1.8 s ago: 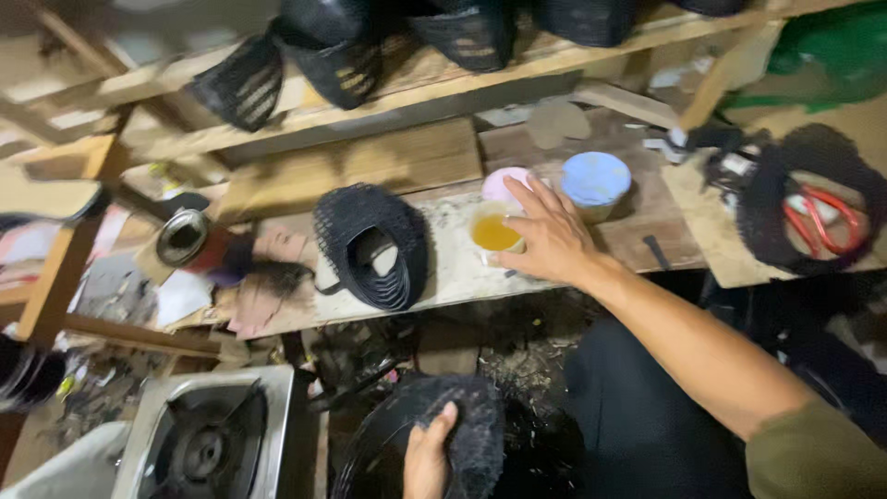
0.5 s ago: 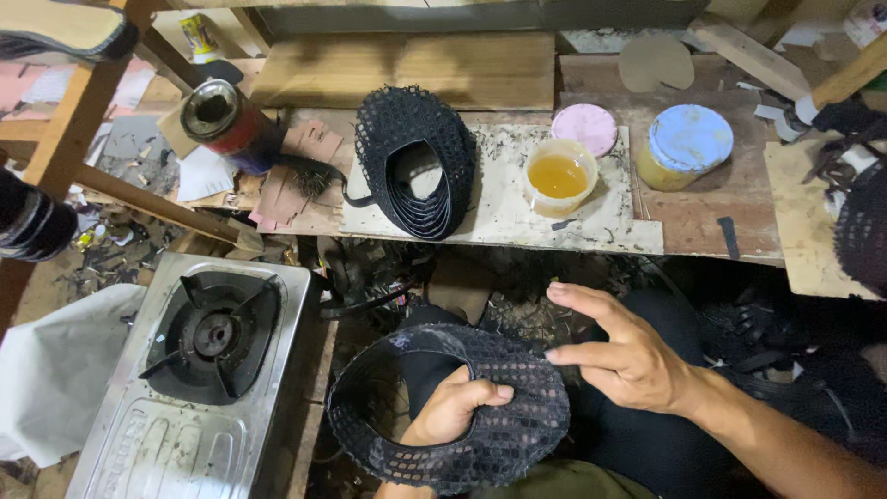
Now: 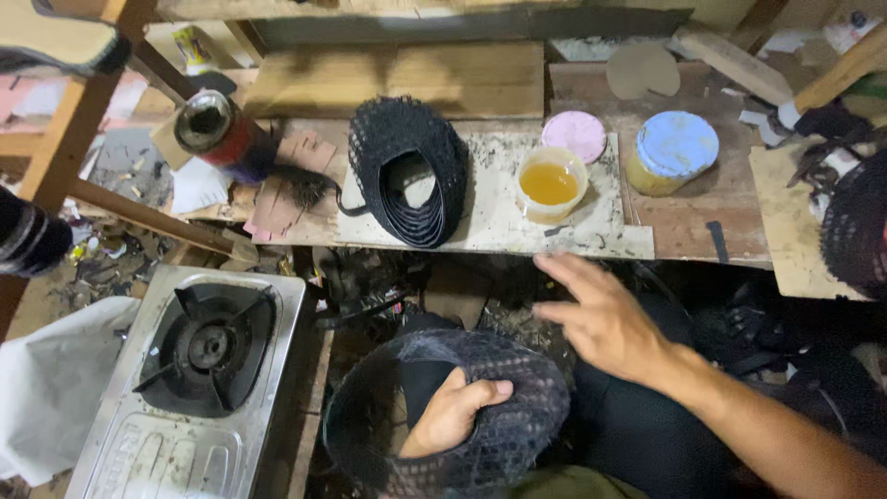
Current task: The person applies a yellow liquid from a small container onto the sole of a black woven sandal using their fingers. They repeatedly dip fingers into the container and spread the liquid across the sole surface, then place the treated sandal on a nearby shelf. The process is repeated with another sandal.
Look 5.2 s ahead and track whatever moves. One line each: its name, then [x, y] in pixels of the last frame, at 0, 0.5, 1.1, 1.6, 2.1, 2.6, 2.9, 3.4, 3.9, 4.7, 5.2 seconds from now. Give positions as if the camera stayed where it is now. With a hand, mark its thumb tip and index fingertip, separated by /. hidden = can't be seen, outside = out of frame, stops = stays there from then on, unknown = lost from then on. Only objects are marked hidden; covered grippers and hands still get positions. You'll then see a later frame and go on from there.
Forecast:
black woven sandal upper: [448, 413] [431, 399] [444, 399] [455, 403] [444, 397] [444, 391] [447, 386] [456, 390] [451, 386] [467, 378] [449, 362]
left hand: [499, 385]/[522, 371] [474, 358]/[489, 354] [492, 365]/[516, 344] [499, 373]/[525, 351] [493, 360]/[523, 339] [458, 338]/[473, 332] [448, 329]/[464, 315] [472, 338]/[484, 316] [463, 329]/[476, 310] [483, 329]/[495, 316] [433, 306]/[461, 320]
right hand: [564, 324]/[539, 309] [535, 224]/[547, 188] [566, 343]/[536, 324] [578, 345]/[544, 330] [572, 355]/[551, 334] [568, 288]/[553, 260] [550, 224]/[558, 202] [531, 327]/[505, 304] [551, 342]/[525, 325] [555, 333]/[522, 306] [532, 430]/[546, 339]

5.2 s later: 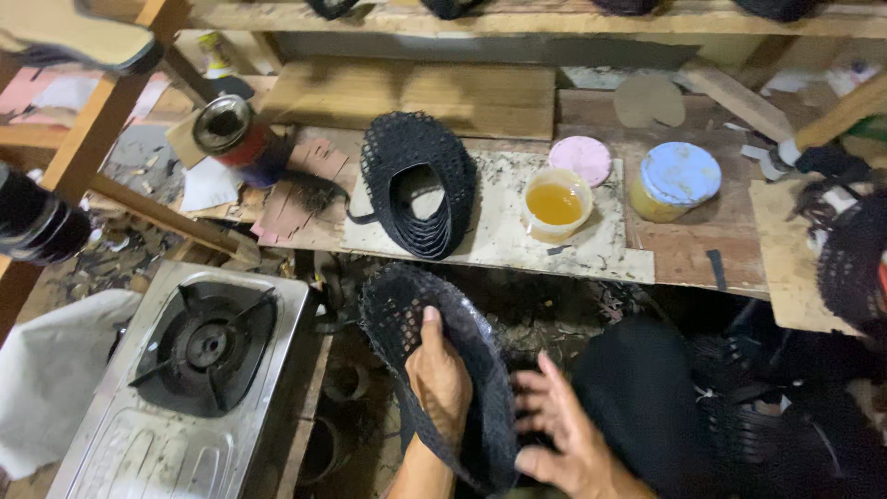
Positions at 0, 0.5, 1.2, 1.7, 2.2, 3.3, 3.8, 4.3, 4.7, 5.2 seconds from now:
black woven sandal upper: [446, 374] [444, 335] [738, 100] [725, 105] [719, 106] stops
black woven sandal upper: [417, 180] [417, 180] [417, 180] [417, 180] [417, 180] [399, 239] [446, 379] [444, 391] [454, 381] [470, 384]
left hand: [433, 317]/[460, 333] [431, 305]/[453, 326] [421, 349]/[410, 319] [442, 339]/[436, 311] [464, 333]/[456, 304] [428, 301]/[430, 297] [476, 359]/[466, 351] [455, 349]/[471, 353] [471, 342]/[479, 336] [503, 355]/[515, 332]
right hand: [526, 448]/[543, 357] [513, 414]/[550, 337] [734, 129]/[833, 76] [710, 139]/[786, 84] [691, 137]/[779, 95] [600, 341]/[602, 307] [515, 370]/[507, 317] [528, 242]/[541, 198] [550, 305]/[544, 294] [541, 342]/[517, 319]

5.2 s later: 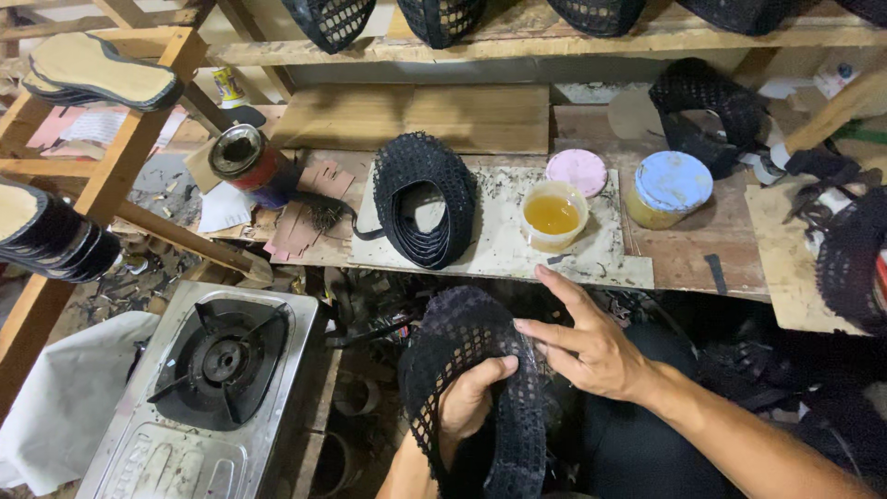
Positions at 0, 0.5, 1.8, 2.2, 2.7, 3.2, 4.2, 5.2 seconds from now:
black woven sandal upper: [474, 391] [475, 383] [460, 370] [471, 371] [469, 363] [464, 353] [471, 350] [464, 352]
left hand: [508, 364]/[519, 341] [503, 347]/[509, 327] [485, 349]/[497, 349] [510, 358]/[525, 347] [502, 345]/[516, 334] [476, 319]/[467, 318] [483, 341]/[490, 341] [501, 342]/[514, 338]
right hand: [545, 350]/[520, 327] [557, 360]/[527, 350] [552, 312]/[549, 293] [550, 363]/[527, 327] [558, 368]/[529, 360] [530, 372]/[520, 311] [575, 231]/[592, 225] [558, 369]/[534, 365]

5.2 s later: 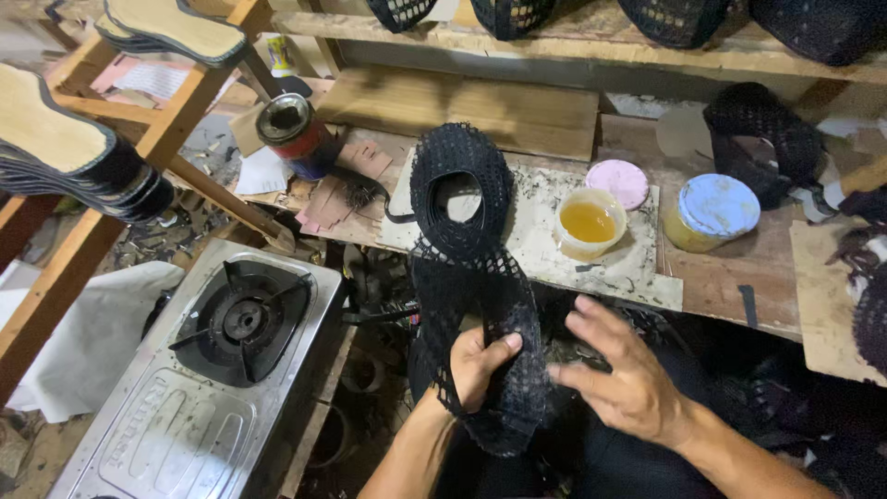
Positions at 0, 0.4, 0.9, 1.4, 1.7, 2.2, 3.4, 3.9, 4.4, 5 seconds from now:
black woven sandal upper: [478, 347] [487, 329] [456, 386] [468, 380] [481, 390] [459, 343] [488, 384] [455, 367] [486, 377] [489, 377]
left hand: [515, 342]/[529, 341] [497, 324]/[503, 320] [485, 351]/[477, 351] [508, 351]/[517, 342] [509, 350]/[502, 328] [468, 349]/[474, 337] [486, 329]/[489, 337] [447, 311]/[454, 302] [494, 311]/[508, 308] [489, 294]/[501, 290]
right hand: [571, 377]/[549, 369] [550, 384]/[545, 330] [576, 252]/[597, 242] [554, 372]/[532, 343] [569, 376]/[541, 356] [562, 257]/[573, 221] [575, 342]/[548, 336] [565, 248]/[579, 218] [547, 354]/[523, 325] [559, 348]/[531, 335]

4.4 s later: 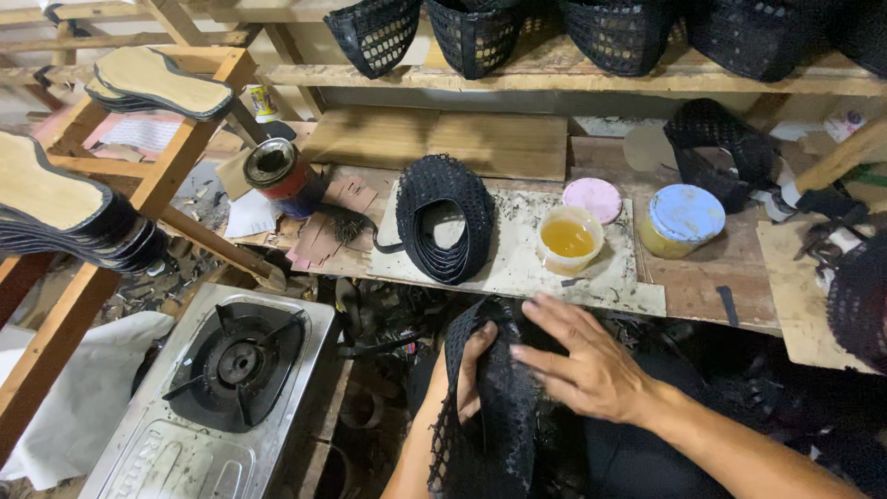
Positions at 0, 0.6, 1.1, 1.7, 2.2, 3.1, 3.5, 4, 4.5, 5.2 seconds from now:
black woven sandal upper: [485, 399] [488, 398] [487, 401] [493, 399] [483, 400] [469, 401] [485, 403] [467, 400] [477, 390] [456, 401]
left hand: [488, 331]/[501, 328] [481, 315]/[493, 310] [483, 327]/[498, 325] [493, 328]/[505, 323] [481, 323]/[495, 316] [490, 360]/[505, 359] [511, 368]/[531, 363] [496, 357]/[511, 352] [501, 366]/[513, 380] [491, 374]/[508, 385]
right hand: [543, 370]/[516, 343] [554, 363]/[525, 352] [543, 280]/[554, 255] [553, 348]/[518, 320] [554, 355]/[526, 344] [559, 296]/[562, 286] [559, 373]/[529, 349] [566, 375]/[538, 365] [542, 366]/[530, 315] [566, 350]/[554, 335]

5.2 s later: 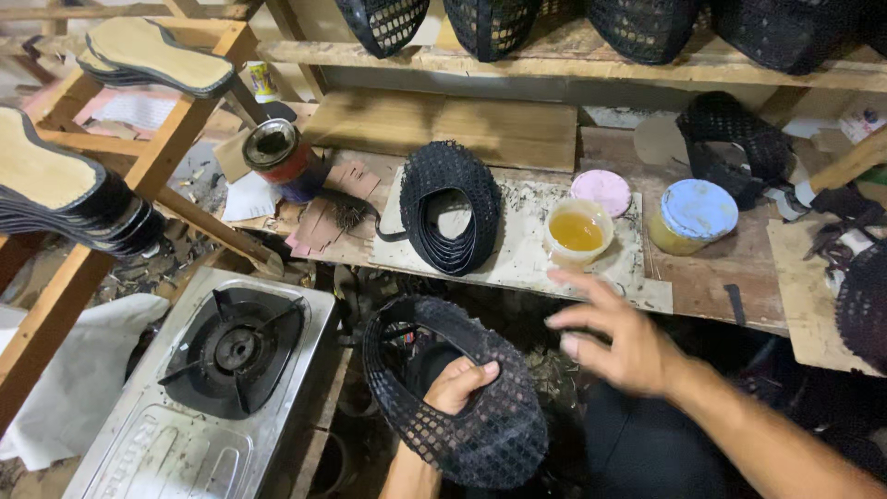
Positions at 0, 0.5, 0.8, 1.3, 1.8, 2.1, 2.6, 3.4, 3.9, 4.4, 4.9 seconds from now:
black woven sandal upper: [456, 392] [466, 400] [461, 396] [450, 401] [447, 425] [452, 425] [453, 434] [443, 427] [443, 427] [438, 432] [424, 427]
left hand: [492, 366]/[509, 378] [509, 376]/[530, 386] [501, 368]/[521, 375] [484, 359]/[501, 372] [494, 393]/[516, 385] [503, 397]/[525, 392] [510, 408]/[527, 394] [483, 389]/[499, 388] [488, 391]/[518, 382] [486, 398]/[517, 393] [462, 366]/[483, 360]
right hand: [570, 344]/[558, 329] [564, 389]/[532, 373] [565, 382]/[536, 371] [549, 393]/[532, 358] [565, 276]/[581, 270] [570, 394]/[535, 372] [570, 380]/[532, 369] [555, 265]/[565, 231] [563, 410]/[538, 382] [577, 405]/[548, 396] [572, 377]/[545, 370]

